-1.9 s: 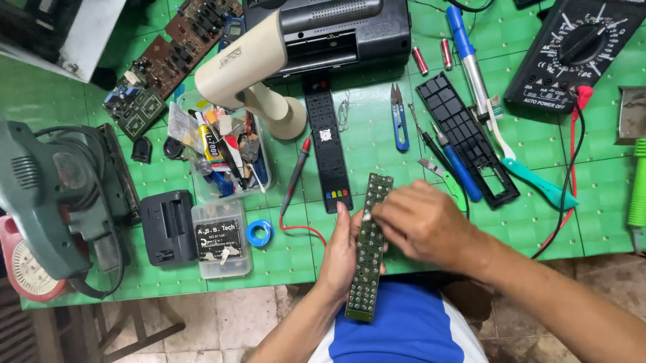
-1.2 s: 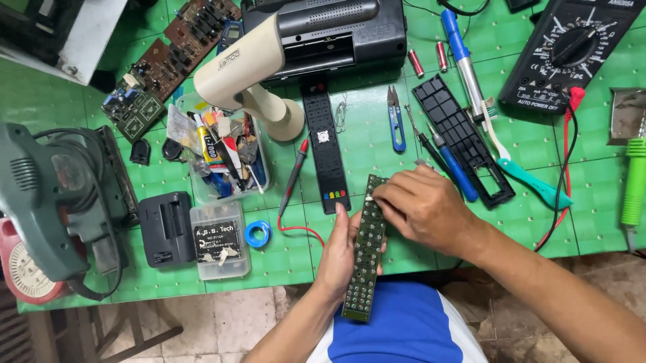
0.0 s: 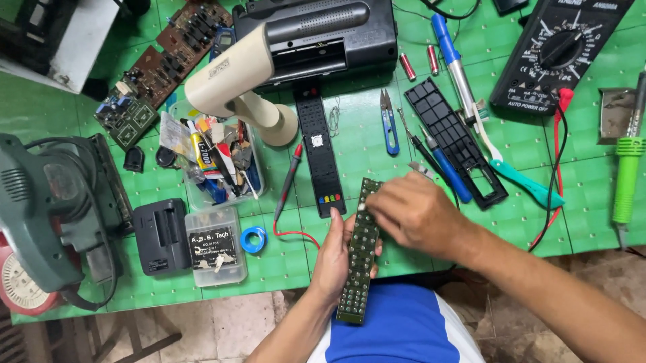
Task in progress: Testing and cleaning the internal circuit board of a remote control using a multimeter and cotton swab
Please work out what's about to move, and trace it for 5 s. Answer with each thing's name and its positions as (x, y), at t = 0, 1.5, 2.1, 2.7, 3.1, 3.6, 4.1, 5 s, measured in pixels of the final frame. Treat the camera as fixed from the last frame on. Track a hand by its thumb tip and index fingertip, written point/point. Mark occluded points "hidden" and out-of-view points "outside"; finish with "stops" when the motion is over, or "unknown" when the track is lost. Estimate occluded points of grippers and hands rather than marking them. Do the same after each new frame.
white cotton swab: (363, 207) (370, 216) (376, 191) (376, 187) (379, 184) (372, 188) (367, 196) (380, 185)
left hand: (334, 210)/(378, 228) (335, 211)/(381, 223) (345, 212)/(378, 230) (352, 218)/(373, 206) (355, 218)/(363, 185) (345, 211)/(364, 184) stops
right hand: (372, 209)/(368, 205) (380, 218)/(375, 213) (381, 194)/(381, 190) (383, 186)/(383, 184) (386, 184)/(385, 181) (380, 189)/(379, 188) (372, 196)/(375, 194) (389, 186)/(386, 184)

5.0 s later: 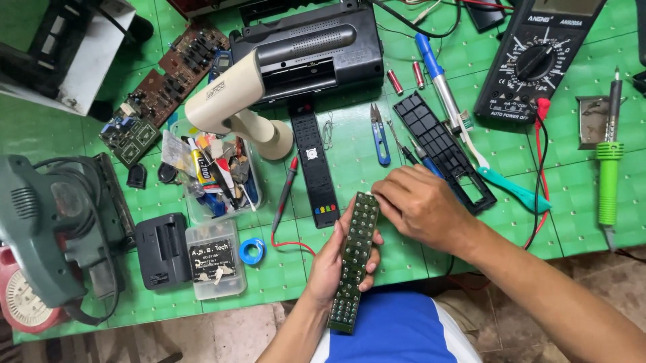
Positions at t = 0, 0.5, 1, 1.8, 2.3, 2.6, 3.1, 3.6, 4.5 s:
white cotton swab: (369, 194) (377, 190) (373, 203) (373, 200) (377, 196) (389, 184) (388, 193) (397, 197) (400, 198)
left hand: (339, 221)/(358, 195) (339, 222)/(355, 197) (345, 226)/(356, 198) (348, 229)/(357, 198) (348, 229)/(356, 197) (349, 230)/(356, 197) (344, 223)/(360, 221) (350, 226)/(366, 219) (342, 224)/(345, 192)
right hand: (378, 194)/(375, 192) (382, 191)/(383, 188) (379, 205)/(379, 200) (380, 200)/(379, 199) (382, 196)/(382, 194) (394, 187)/(394, 185) (394, 194)/(386, 188) (379, 198)/(375, 196) (412, 185)/(409, 180)

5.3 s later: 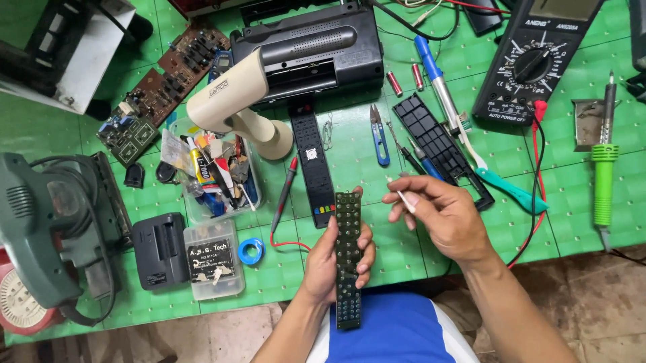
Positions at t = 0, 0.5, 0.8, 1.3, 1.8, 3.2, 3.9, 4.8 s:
green remote control circuit board: (348, 260) (352, 261) (353, 261) (353, 263) (353, 262) (360, 250) (362, 241) (353, 207)
white cotton swab: (402, 197) (392, 196) (388, 196) (385, 199) (385, 199) (388, 182) (390, 176) (422, 190)
left hand: (334, 218)/(356, 190) (340, 216)/(360, 189) (340, 217)/(367, 197) (341, 219)/(372, 225) (343, 219)/(369, 231) (357, 204)/(367, 172) (362, 194)/(372, 163) (331, 159)/(364, 148)
right hand: (405, 197)/(389, 189) (382, 198)/(380, 190) (379, 197)/(376, 193) (375, 199)/(371, 196) (375, 199)/(372, 195) (381, 178)/(375, 177) (384, 173)/(377, 173) (415, 192)/(414, 193)

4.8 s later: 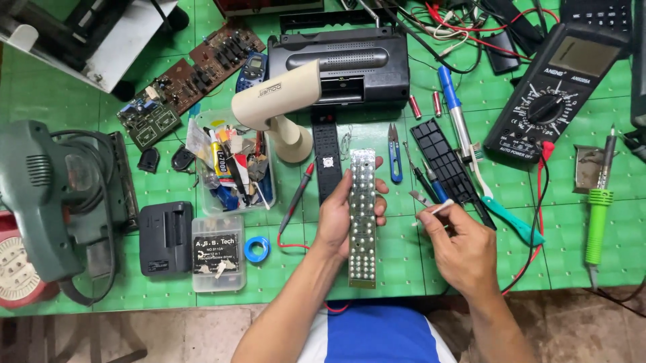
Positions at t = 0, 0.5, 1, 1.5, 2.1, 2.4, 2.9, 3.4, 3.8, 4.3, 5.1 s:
green remote control circuit board: (362, 219) (363, 234) (364, 230) (368, 237) (369, 245) (368, 249) (371, 255) (371, 255) (371, 256) (373, 258) (365, 255)
white cotton swab: (433, 212) (415, 207) (384, 225) (379, 238) (385, 205) (386, 208) (392, 194) (396, 189) (396, 197) (397, 187) (421, 195)
left hand: (348, 170)/(380, 164) (353, 185)/(384, 177) (351, 182)/(383, 174) (360, 188)/(393, 181) (364, 197)/(392, 193) (365, 199)/(394, 199) (365, 204)/(392, 209) (367, 206)/(390, 217) (366, 208)/(390, 221) (369, 212)/(392, 224) (363, 210)/(390, 198)
right hand: (426, 212)/(424, 213) (422, 218)/(408, 200) (392, 226)/(381, 223) (384, 236)/(377, 233) (392, 208)/(385, 205) (390, 212)/(384, 208) (397, 197)/(394, 194) (401, 191)/(397, 190) (402, 198)/(397, 196) (402, 192)/(399, 190) (422, 196)/(413, 172)

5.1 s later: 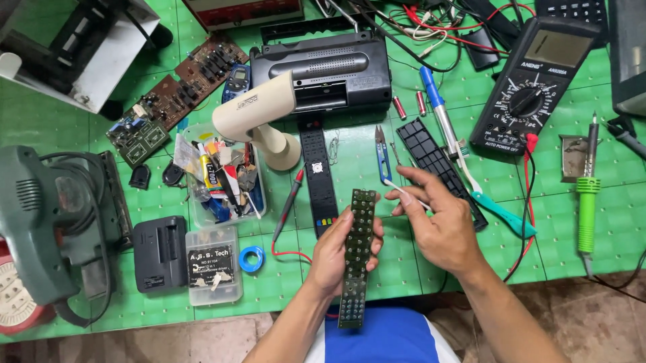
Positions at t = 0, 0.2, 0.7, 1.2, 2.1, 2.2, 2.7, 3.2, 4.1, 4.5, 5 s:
green remote control circuit board: (357, 258) (356, 262) (357, 263) (361, 266) (363, 268) stops
white cotton swab: (407, 195) (398, 201) (393, 211) (392, 211) (391, 214) (393, 215) (392, 213) (393, 213) (375, 208) stops
left hand: (352, 213)/(378, 200) (351, 215)/(375, 192) (346, 211)/(374, 193) (349, 214)/(380, 202) (350, 219)/(373, 197) (351, 219)/(374, 198) (350, 219)/(373, 198) (352, 219)/(375, 198) (359, 220)/(386, 231) (360, 221)/(386, 230) (358, 221)/(381, 227)
right hand: (408, 195)/(398, 173) (398, 201)/(387, 195) (385, 203)/(382, 202) (380, 204)/(379, 206) (380, 205)/(380, 208) (380, 207)/(380, 212) (380, 204)/(380, 208) (383, 205)/(383, 211) stops

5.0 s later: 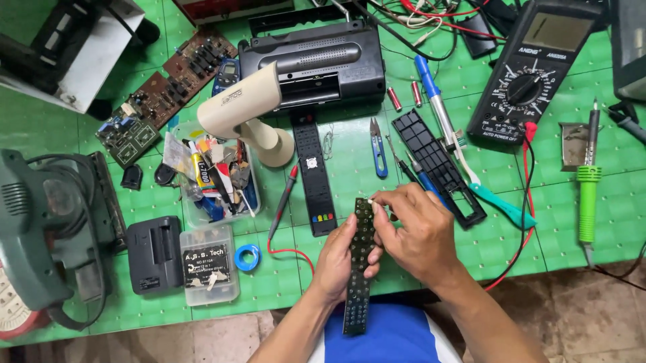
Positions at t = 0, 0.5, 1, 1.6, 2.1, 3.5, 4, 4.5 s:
white cotton swab: (371, 202) (372, 203) (361, 208) (374, 205) (376, 202) (373, 203) (385, 209) (386, 208)
left hand: (354, 215)/(378, 221) (354, 214)/(381, 230) (354, 213)/(376, 229) (344, 204)/(382, 217) (348, 208)/(379, 229) (352, 214)/(379, 218) stops
right hand: (380, 202)/(379, 201) (380, 203)/(380, 203) (365, 207)/(368, 209) (380, 201)/(379, 205) stops

